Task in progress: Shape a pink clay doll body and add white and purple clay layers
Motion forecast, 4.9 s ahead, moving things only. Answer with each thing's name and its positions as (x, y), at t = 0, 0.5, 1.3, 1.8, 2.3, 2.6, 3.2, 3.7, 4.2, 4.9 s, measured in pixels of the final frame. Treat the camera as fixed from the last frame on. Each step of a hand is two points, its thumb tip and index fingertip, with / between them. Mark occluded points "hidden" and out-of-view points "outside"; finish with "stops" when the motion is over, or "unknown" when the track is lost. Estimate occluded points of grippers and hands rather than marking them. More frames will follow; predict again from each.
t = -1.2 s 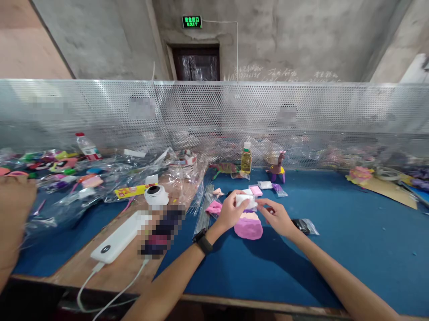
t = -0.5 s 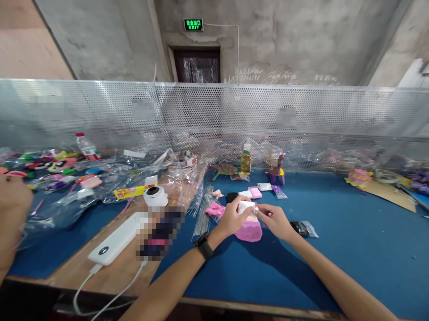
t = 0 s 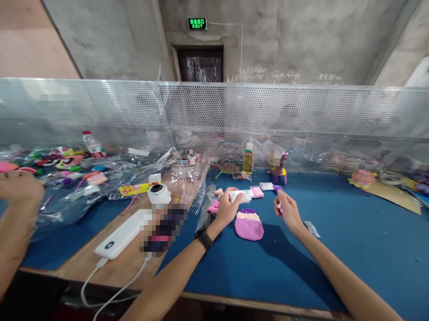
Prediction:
small clear bag of white clay: (237, 196) (244, 202) (251, 208) (245, 204) (253, 211) (254, 218) (258, 219) (255, 222) (255, 219) (259, 220)
small piece of white clay: (279, 206) (275, 209) (269, 214) (269, 215) (275, 210) stops
left hand: (242, 194)/(239, 193) (249, 200)/(247, 198) (259, 209)/(254, 205) (253, 203)/(246, 202) (259, 210)/(256, 204) (255, 204)/(254, 208) (257, 208)/(256, 212) stops
right hand: (278, 192)/(276, 203) (281, 190)/(283, 213) (256, 211)/(257, 212) (257, 212)/(258, 213) (263, 207)/(264, 213) (261, 209)/(261, 213) (260, 208)/(261, 214) stops

